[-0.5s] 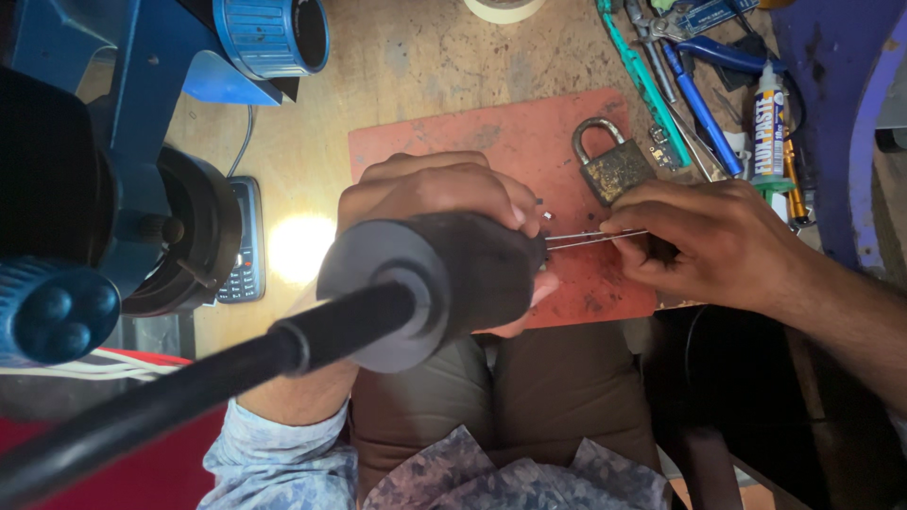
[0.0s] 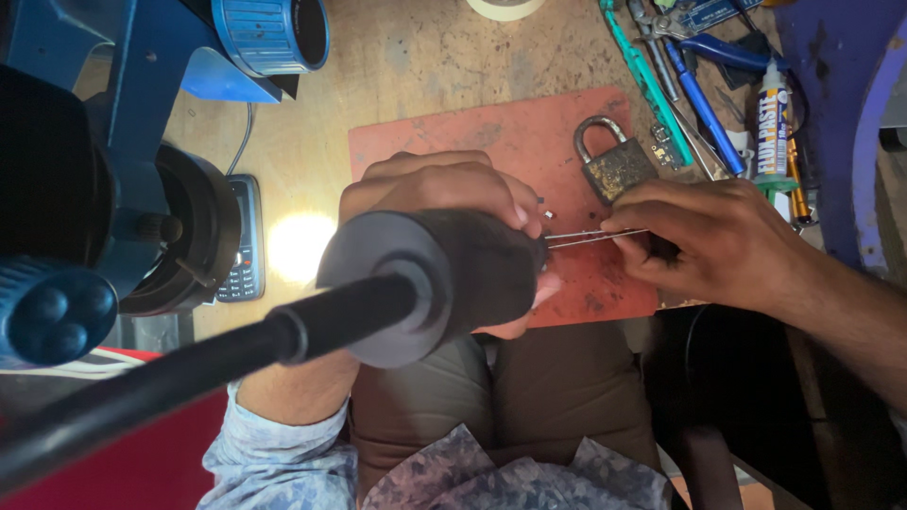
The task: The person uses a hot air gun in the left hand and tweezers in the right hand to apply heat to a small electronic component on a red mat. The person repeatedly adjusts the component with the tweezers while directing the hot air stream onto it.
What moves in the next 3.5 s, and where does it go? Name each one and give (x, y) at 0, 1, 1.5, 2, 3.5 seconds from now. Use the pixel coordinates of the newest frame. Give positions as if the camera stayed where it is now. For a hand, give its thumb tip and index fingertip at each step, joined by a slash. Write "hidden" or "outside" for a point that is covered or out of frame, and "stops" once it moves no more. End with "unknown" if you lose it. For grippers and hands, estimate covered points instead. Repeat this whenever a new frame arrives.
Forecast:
black hot air gun: (437, 276) (444, 284) (444, 280) (441, 275) (382, 289)
metal tweezers: (598, 237) (599, 236) (598, 235) (598, 235) (622, 192)
left hand: (554, 288)/(515, 212) (565, 284)/(518, 214) (561, 277)/(517, 206) (558, 283)/(517, 204) (541, 293)/(480, 209)
right hand: (624, 243)/(618, 225) (624, 243)/(619, 223) (624, 245)/(619, 224) (627, 243)/(619, 223) (650, 219)/(642, 182)

